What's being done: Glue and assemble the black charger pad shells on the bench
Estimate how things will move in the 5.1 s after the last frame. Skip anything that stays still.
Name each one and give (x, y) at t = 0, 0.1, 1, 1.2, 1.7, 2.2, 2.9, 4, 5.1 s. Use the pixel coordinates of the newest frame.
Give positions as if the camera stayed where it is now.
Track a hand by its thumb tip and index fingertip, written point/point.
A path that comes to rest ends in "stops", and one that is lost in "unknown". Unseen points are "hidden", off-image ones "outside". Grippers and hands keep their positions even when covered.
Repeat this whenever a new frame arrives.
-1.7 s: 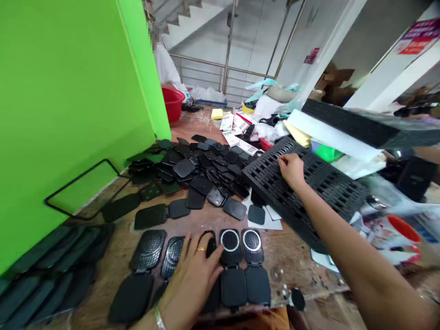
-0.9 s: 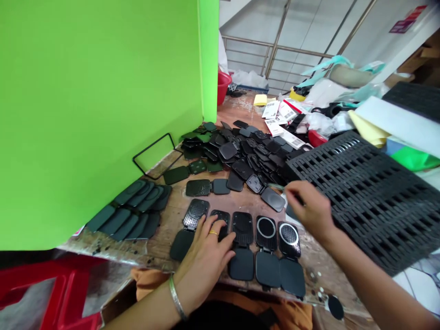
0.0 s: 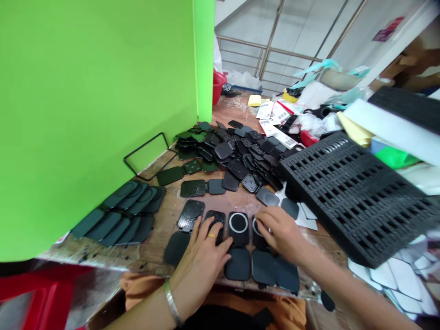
black hinged charger shell: (184, 231) (184, 231) (184, 231) (184, 231) (184, 231) (184, 231) (183, 233) (164, 247) (192, 238)
black hinged charger shell: (214, 225) (214, 225) (210, 246) (208, 249) (207, 252) (208, 247) stops
silver magnet ring: hidden hidden (305, 169) (248, 199) (212, 224) stops
silver magnet ring: hidden hidden hidden hidden hidden hidden (341, 148) (190, 215) (193, 210)
left hand: (227, 253)/(233, 240) (223, 249)/(232, 240) (203, 247)/(210, 235) (198, 252)/(207, 240) (202, 256)/(208, 243) (199, 248)/(206, 240) (174, 237)/(178, 225) (174, 252)/(181, 237) (193, 237)/(193, 221)
right hand: (259, 221)/(254, 219) (284, 188)/(280, 189) (314, 160)/(312, 161) (255, 204)/(252, 204) (220, 237)/(216, 235) (297, 162)/(292, 163) (345, 147)/(342, 146) (197, 227)/(197, 227) (281, 217)/(277, 218)

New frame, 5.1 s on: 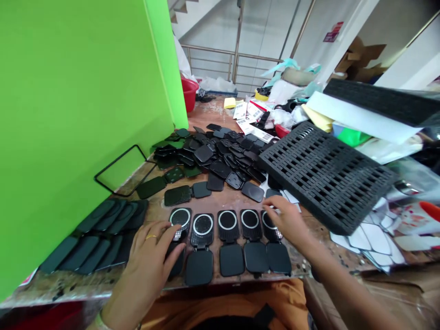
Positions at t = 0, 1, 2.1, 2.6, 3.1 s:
dark cover pad with embossed circle: hidden hidden hidden (269, 166) (237, 190)
dark cover pad with embossed circle: hidden hidden hidden (258, 169) (216, 178)
white backing sheet with black edges: hidden hidden (254, 178) (264, 167) (227, 185)
left hand: (182, 243)/(181, 227) (240, 227)/(246, 216) (233, 185)/(235, 172) (235, 188)/(238, 173) (234, 183)/(235, 185)
right hand: (266, 206)/(263, 208) (270, 197)/(275, 192) (254, 180)/(258, 177) (281, 166)/(278, 165) (245, 193)/(248, 195)

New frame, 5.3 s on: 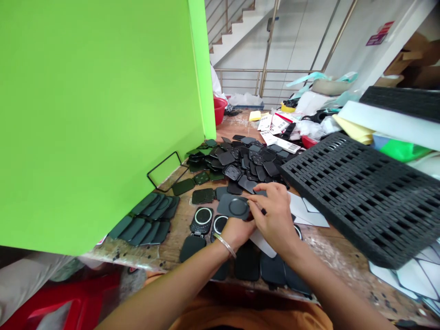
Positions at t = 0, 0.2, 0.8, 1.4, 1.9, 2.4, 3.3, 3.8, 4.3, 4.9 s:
black hinged charger shell: (197, 235) (197, 235) (197, 235) (197, 235) (197, 235) (197, 235) (197, 235) (190, 239) (184, 228) (219, 256)
dark cover pad with embossed circle: hidden hidden hidden hidden hidden hidden (236, 218) (230, 204) (233, 214) (243, 235)
dark cover pad with embossed circle: (234, 206) (222, 210) (206, 208) (219, 207) (232, 208) (246, 208) (200, 223) (174, 243) (154, 236) (194, 231)
white backing sheet with black edges: (261, 238) (258, 230) (246, 230) (266, 225) (276, 229) hidden hidden hidden hidden hidden
small dark square pad: hidden hidden hidden (260, 196) (312, 224) outside hidden hidden hidden hidden
left hand: (270, 216)/(262, 204) (260, 216)/(254, 212) (249, 211)/(245, 208) (255, 216)/(254, 202) (273, 218)/(266, 207) (284, 219)/(271, 207) (236, 229)/(234, 220) (200, 241)/(196, 216) (186, 230)/(189, 220) (228, 240)/(224, 234)
right hand: (253, 199)/(247, 197) (266, 200)/(259, 192) (252, 210)/(249, 211) (266, 204)/(265, 209) (327, 216)/(315, 214) outside (253, 239)/(253, 209) (237, 203)/(241, 207) (241, 210)/(245, 213) (252, 226)/(260, 236)

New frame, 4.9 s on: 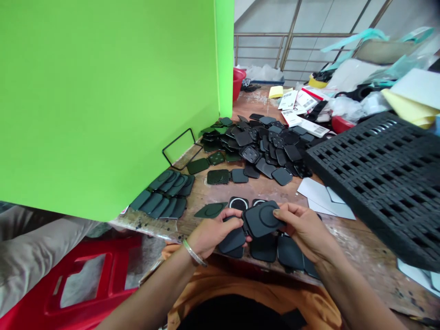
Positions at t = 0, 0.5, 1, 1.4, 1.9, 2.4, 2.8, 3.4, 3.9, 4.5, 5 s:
black hinged charger shell: (239, 237) (240, 238) (240, 238) (241, 238) (242, 236) (242, 233) (245, 227) (244, 229) (245, 235) (166, 198) (195, 201)
dark cover pad with embossed circle: (263, 218) (265, 220) (264, 219) (264, 220) (262, 220) (260, 217) (261, 210) (258, 210) (261, 218) (172, 187) (206, 206)
dark cover pad with embossed circle: (210, 210) (212, 212) (212, 212) (212, 212) (210, 213) (208, 213) (208, 215) (206, 215) (208, 218) (126, 204) (204, 220)
right hand: (274, 211)/(281, 221) (276, 212)/(281, 221) (274, 212)/(280, 222) (274, 212)/(279, 223) (271, 213)/(277, 222) (275, 216)/(274, 217) (283, 213)/(279, 199) (277, 203)/(291, 199) (253, 206)/(260, 209) (243, 204)/(248, 217) (222, 226)/(220, 230)

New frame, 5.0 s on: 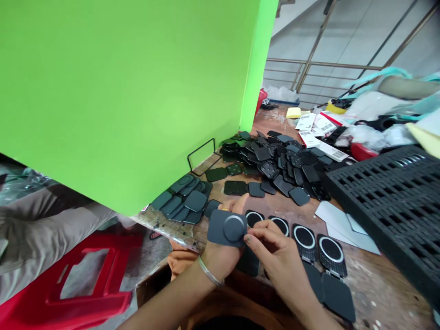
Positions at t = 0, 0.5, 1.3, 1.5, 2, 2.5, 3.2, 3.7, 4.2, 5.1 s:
dark cover pad with embossed circle: (228, 227) (254, 278) (280, 235) (274, 237) (270, 237) (271, 237) (270, 236) (269, 236) (270, 235) (273, 232)
left hand: (251, 224)/(251, 197) (261, 240)/(250, 212) (254, 237)/(256, 230) (255, 241)/(260, 233) (254, 240)/(259, 232) (255, 240)/(260, 231) (255, 237)/(258, 230) (256, 237)/(258, 230) (257, 236)/(259, 229) (261, 237)/(261, 230)
right hand: (248, 237)/(244, 240) (278, 284)/(274, 284) (291, 229)/(291, 238) (285, 230)/(284, 237) (282, 232)/(281, 238) (281, 231)/(290, 242) (281, 230)/(287, 241) (281, 230)/(286, 241) (281, 229)/(286, 239) (284, 227)/(289, 240)

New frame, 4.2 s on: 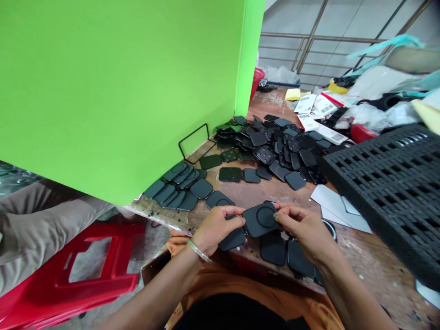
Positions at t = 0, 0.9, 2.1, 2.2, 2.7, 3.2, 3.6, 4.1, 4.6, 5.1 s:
black hinged charger shell: (209, 194) (209, 194) (209, 194) (209, 194) (224, 207) (254, 194) (225, 204) (224, 193) hidden hidden
black hinged charger shell: (242, 232) (247, 227) (202, 196) (204, 200) (211, 198) (227, 190) (205, 193) (211, 190) (207, 187) (207, 187)
dark cover pad with embossed circle: (219, 201) (219, 201) (219, 201) (219, 201) (226, 208) (245, 195) hidden hidden hidden hidden
dark cover pad with embossed circle: (261, 219) (263, 217) (210, 188) (214, 193) (219, 195) (235, 187) (209, 181) (215, 181) (207, 183) (207, 183)
dark sheet of adhesive cover pads: hidden hidden hidden hidden (332, 198) (332, 198) (332, 198) (323, 188) (275, 188) (241, 200)
dark cover pad with embossed circle: hidden hidden hidden hidden hidden hidden hidden hidden (280, 176) (248, 186)
left hand: (250, 221)/(252, 214) (253, 221)/(254, 215) (202, 194)/(198, 182) (202, 196)/(203, 190) (207, 216)/(222, 186) (228, 201)/(230, 183) (208, 189)/(202, 169) (213, 204)/(223, 195) (236, 200)/(235, 187) (240, 197)/(237, 195)
right hand: (274, 213)/(278, 223) (277, 211)/(281, 223) (291, 187)/(286, 198) (289, 193)/(285, 204) (303, 209)/(299, 219) (328, 218)/(324, 231) (339, 208)/(336, 206) (327, 196)/(327, 200) (293, 184)/(293, 185) (257, 195)/(253, 188)

